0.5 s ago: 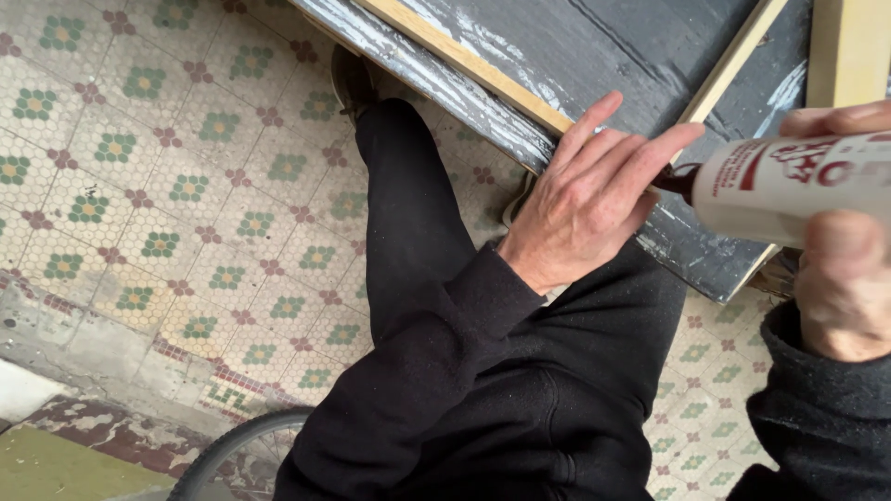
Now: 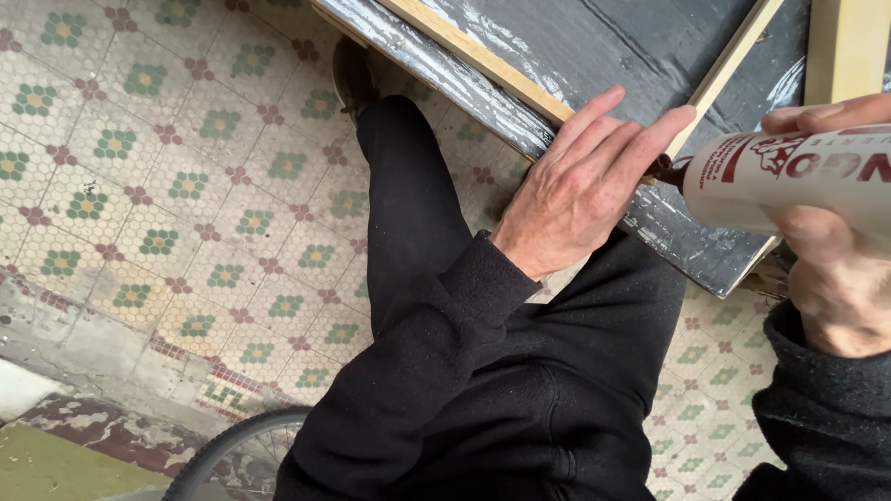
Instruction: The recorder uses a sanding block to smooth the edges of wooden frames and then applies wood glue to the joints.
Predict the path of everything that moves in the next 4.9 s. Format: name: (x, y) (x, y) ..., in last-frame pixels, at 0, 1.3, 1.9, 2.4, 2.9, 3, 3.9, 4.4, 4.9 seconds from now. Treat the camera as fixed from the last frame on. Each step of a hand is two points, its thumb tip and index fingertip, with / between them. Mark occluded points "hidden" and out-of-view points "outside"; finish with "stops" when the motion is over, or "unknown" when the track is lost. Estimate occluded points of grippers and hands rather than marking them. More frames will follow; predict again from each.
white wood glue bottle with brown nozzle: (791, 178) (843, 279) (828, 277) outside (836, 195) (812, 188) (858, 281) (874, 314) outside
thin rectangular wooden frame: (585, 39) outside outside outside (590, 29) (584, 34) (609, 33) outside outside
left hand: (624, 159)/(688, 101) (643, 198)/(674, 158) (683, 220)/(711, 147) (683, 220)/(700, 136) (664, 199)/(677, 115) (659, 195)/(672, 110) (640, 235)/(674, 163) (730, 197)/(789, 105) (530, 124)/(598, 19)
right hand: (783, 228)/(796, 144) outside/(884, 268) outside/(863, 267) outside outside/(856, 152) (882, 229)/(832, 158) unknown

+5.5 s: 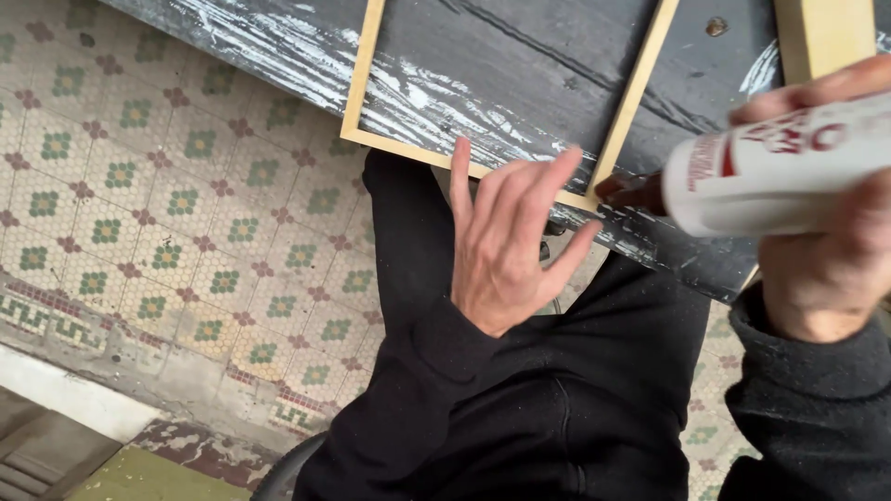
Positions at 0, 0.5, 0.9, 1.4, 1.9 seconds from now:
white wood glue bottle with brown nozzle: (780, 170) (836, 218) (853, 240) (846, 243) (845, 243)
thin rectangular wooden frame: (512, 58) (489, 43) (508, 22) (495, 28) (502, 21)
left hand: (592, 218)/(566, 152) (596, 250)/(575, 181) (588, 250)/(567, 193) (588, 252)/(577, 192) (577, 252)/(570, 182)
right hand: (889, 217)/(820, 136) outside/(838, 178) outside/(887, 194) outside/(885, 212) outside/(890, 203)

